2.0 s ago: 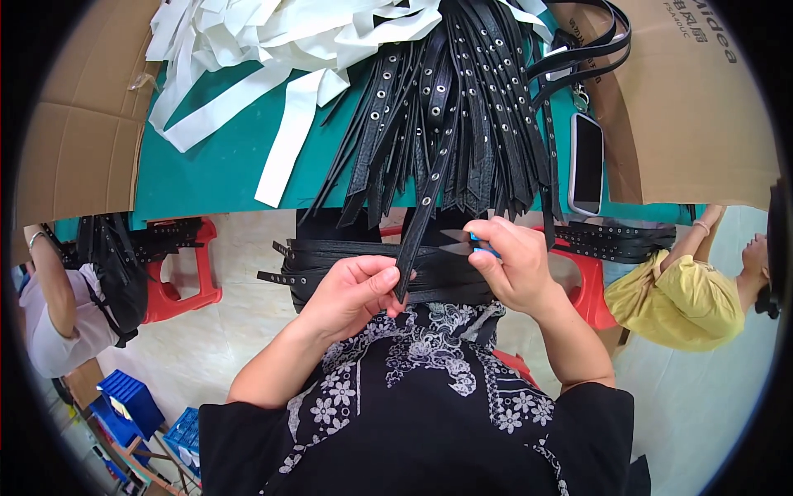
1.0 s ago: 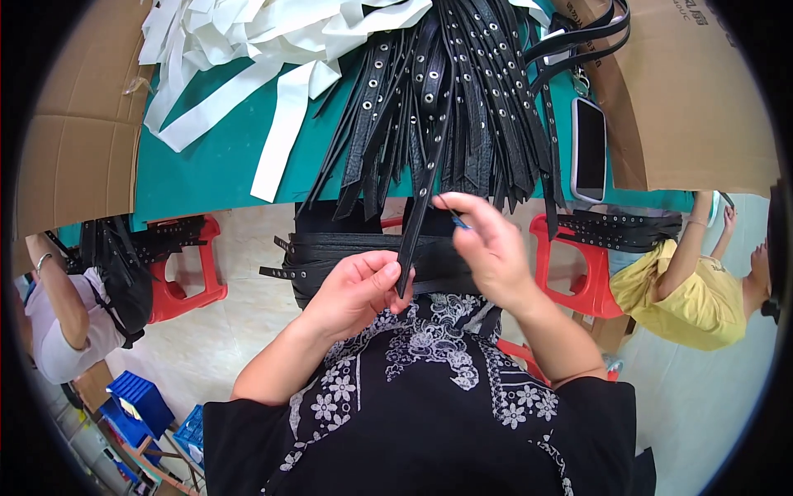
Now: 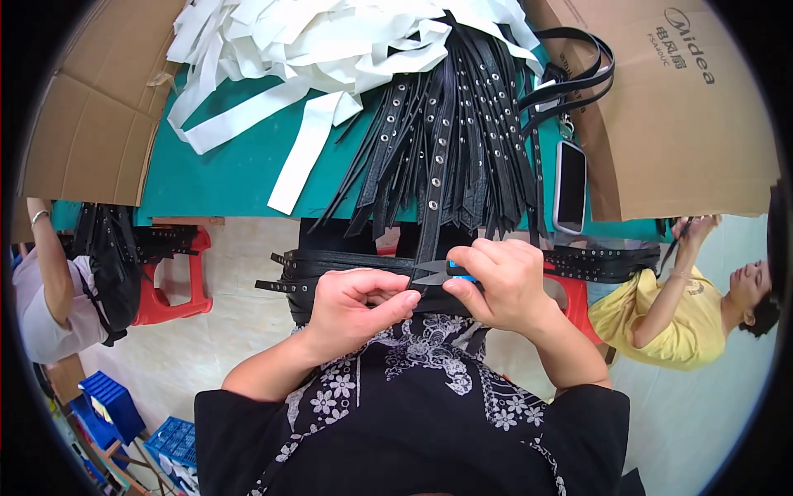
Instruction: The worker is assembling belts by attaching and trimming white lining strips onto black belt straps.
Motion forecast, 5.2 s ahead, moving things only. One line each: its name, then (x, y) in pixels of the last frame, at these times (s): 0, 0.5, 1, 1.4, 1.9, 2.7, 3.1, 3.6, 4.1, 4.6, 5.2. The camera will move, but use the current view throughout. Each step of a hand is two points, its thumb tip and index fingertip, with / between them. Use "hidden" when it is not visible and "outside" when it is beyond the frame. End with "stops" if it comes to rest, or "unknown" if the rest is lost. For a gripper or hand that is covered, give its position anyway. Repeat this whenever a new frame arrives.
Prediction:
blue-handled thread snips: (446, 272) (437, 271) (438, 276) (472, 219) (455, 238) (474, 177) (548, 159) (536, 282) (585, 216) (576, 215) (577, 233)
black belt strap with eyelets: (436, 180) (431, 181) (436, 187) (443, 172) (448, 164) (456, 136) (456, 208) (516, 254) (519, 256) (500, 243) (494, 261)
left hand: (406, 300)/(410, 288) (405, 298)/(406, 289) (409, 302)/(412, 293) (397, 279)/(411, 277) (398, 212)/(407, 201) (412, 248)/(416, 235) (231, 378)/(223, 370) (531, 217)/(534, 212) (515, 259)/(520, 260) (495, 242)/(499, 238) (496, 256)/(500, 254)
right hand: (445, 283)/(460, 259) (438, 283)/(452, 259) (438, 289)/(455, 263) (456, 226)/(439, 236) (433, 241)/(426, 248) (454, 178)/(434, 176) (528, 155)/(511, 157) (521, 273)/(511, 268) (572, 206)/(564, 204) (564, 209)/(552, 199) (566, 227)/(554, 215)

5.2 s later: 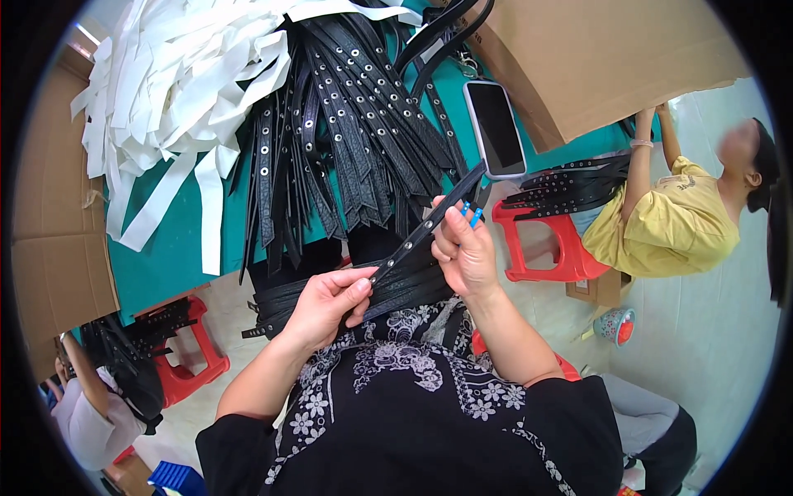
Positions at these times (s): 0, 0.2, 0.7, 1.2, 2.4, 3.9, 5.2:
blue-handled thread snips: (471, 211) (508, 223) (548, 287) (294, 144) (293, 282) (306, 311) (319, 306)
black belt strap with eyelets: (365, 288) (357, 304) (358, 327) hidden hidden hidden hidden
black belt strap with eyelets: hidden hidden hidden (248, 118) (232, 224) (233, 218) (243, 231)
left hand: (367, 281)/(381, 272) (366, 315)/(372, 291) (353, 357)/(351, 335) (242, 201)/(230, 197) (263, 300)/(269, 295) (261, 288)/(274, 299) (271, 297)/(280, 292)
right hand: (450, 211)/(433, 201) (487, 217)/(472, 210) (543, 277)/(537, 290) (274, 147)/(284, 145) (293, 293)/(296, 270) (302, 322)/(308, 299) (315, 318)/(319, 301)

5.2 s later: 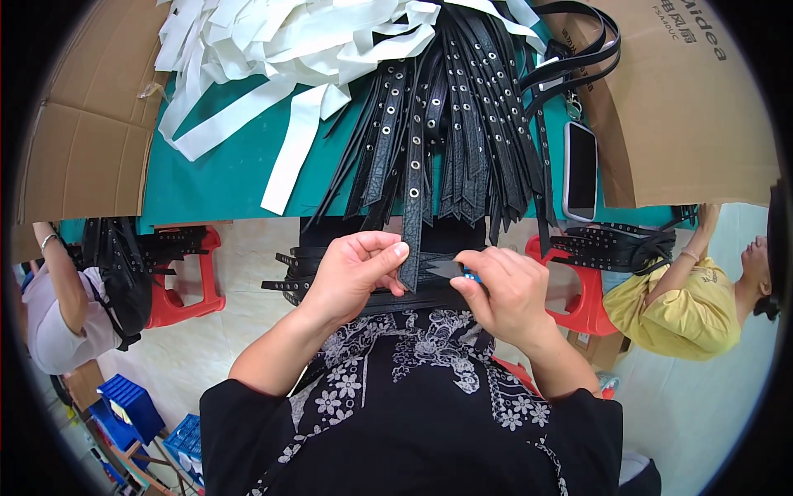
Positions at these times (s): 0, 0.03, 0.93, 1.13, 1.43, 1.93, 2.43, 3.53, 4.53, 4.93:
blue-handled thread snips: (461, 270) (462, 270) (431, 194) (446, 197) (472, 286) (471, 292) (463, 286) (472, 237) (429, 244) (452, 248)
black belt strap with eyelets: (415, 164) (415, 164) (406, 156) (411, 151) (417, 164) (456, 169) (464, 172) (452, 118) (434, 157) (390, 117)
left hand: (401, 247)/(407, 245) (401, 247)/(408, 245) (390, 291)/(391, 275) (386, 298)/(391, 292) (399, 318)/(405, 309) (422, 318)/(427, 309) (425, 309)/(428, 304) (446, 182)/(444, 167) (412, 137)/(421, 148) (367, 138)/(380, 138)
right hand: (451, 282)/(463, 265) (453, 280)/(466, 263) (395, 204)/(404, 213) (431, 208)/(437, 202) (454, 301)/(478, 268) (453, 308)/(482, 276) (452, 299)/(478, 275) (459, 233)/(444, 234) (422, 235)/(413, 238) (441, 216)/(411, 207)

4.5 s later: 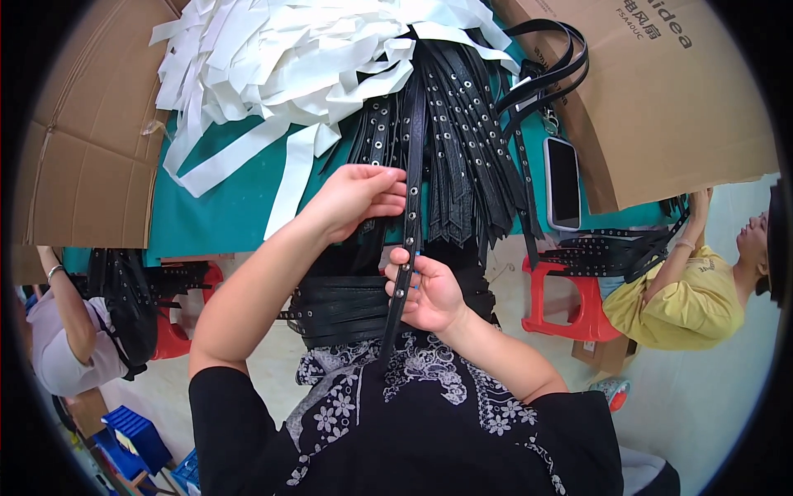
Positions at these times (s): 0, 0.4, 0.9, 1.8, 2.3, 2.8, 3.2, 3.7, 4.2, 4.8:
blue-handled thread snips: (415, 260) (434, 262) (421, 173) (605, 197) (546, 224) (603, 184) (585, 166) (602, 172) (584, 182) (546, 200)
black belt strap with eyelets: (414, 186) (373, 161) (363, 207) (513, 239) (541, 235) (517, 211) (471, 202) (460, 198) (466, 199) (437, 235)
left hand: (394, 170)/(404, 179) (356, 175)/(367, 174) (317, 240)/(321, 273) (299, 356)/(293, 357) (503, 239)/(498, 232) (495, 217)/(500, 216) (456, 214)/(465, 207) (444, 207)/(453, 200) (450, 205)/(458, 200) (427, 237)/(445, 235)
right hand: (409, 254)/(401, 256) (422, 236)/(397, 230) (407, 161)/(383, 144) (596, 183)/(586, 175) (529, 212)/(515, 209) (591, 172)/(602, 178) (568, 164)/(589, 168) (585, 166)/(602, 170) (565, 166)/(593, 161) (519, 195)/(538, 206)

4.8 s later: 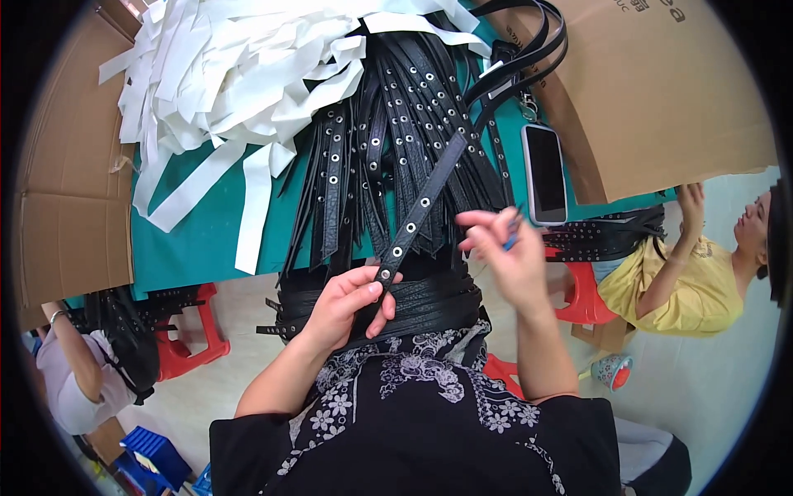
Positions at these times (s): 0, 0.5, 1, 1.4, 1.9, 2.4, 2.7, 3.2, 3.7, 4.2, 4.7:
blue-handled thread snips: (512, 231) (494, 233) (498, 230) (589, 309) (480, 343) (423, 342) (428, 322) (467, 294) (402, 302) (378, 342) (417, 305)
black belt strap with eyelets: (375, 295) (374, 319) (349, 304) (393, 337) (379, 364) (336, 357) (340, 345) hidden hidden hidden hidden
black belt strap with eyelets: hidden hidden hidden hidden hidden hidden (310, 170) (360, 123) (364, 212) (321, 236) (324, 236)
left hand: (375, 284)/(396, 277) (370, 296)/(400, 306) (350, 304)/(358, 304) (333, 355)/(330, 345) (380, 362)/(380, 349) (260, 364)/(250, 369) (303, 294)/(303, 287) (364, 155)/(364, 162) (319, 206)/(353, 213) (326, 300)/(343, 312) (336, 295)/(358, 299)
right hand: (479, 226)/(503, 237) (454, 231)/(479, 241) (461, 219)/(487, 233) (571, 289)/(577, 308) (463, 341)/(475, 338) (413, 338)/(423, 333) (423, 322)/(427, 312) (431, 289)/(439, 273) (365, 310)/(361, 321) (352, 338)/(359, 332) (396, 294)/(404, 288)

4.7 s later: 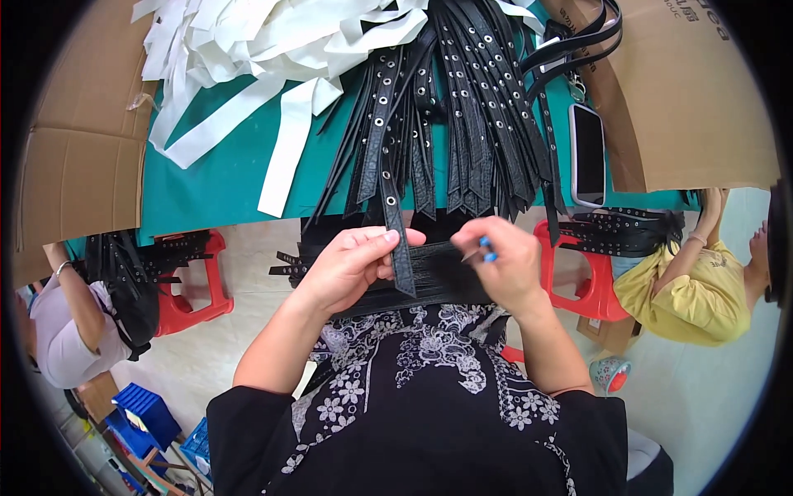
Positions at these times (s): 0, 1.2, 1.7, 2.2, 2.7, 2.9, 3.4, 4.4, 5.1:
blue-handled thread snips: (484, 250) (450, 257) (474, 275) (462, 262) (527, 237) (493, 254) (474, 247) (464, 250) (455, 254)
black belt strap with eyelets: (385, 161) (414, 168) (410, 165) (413, 167) (412, 165) (408, 161) (402, 153) (384, 155) (389, 160)
left hand: (391, 231)/(414, 240) (428, 232)/(446, 238) (433, 226)/(449, 233) (435, 225)/(451, 231) (436, 227)/(452, 232) (438, 224)/(450, 227) (439, 223)/(431, 235) (427, 222)/(420, 225) (429, 227)/(423, 231)
right hand: (461, 237)/(472, 230) (448, 264)/(460, 251) (475, 281)/(483, 271) (461, 272)/(471, 262) (530, 239)/(510, 229) (464, 262)/(473, 235) (451, 247)/(452, 251) (460, 258)/(469, 241) (450, 262)/(463, 248)

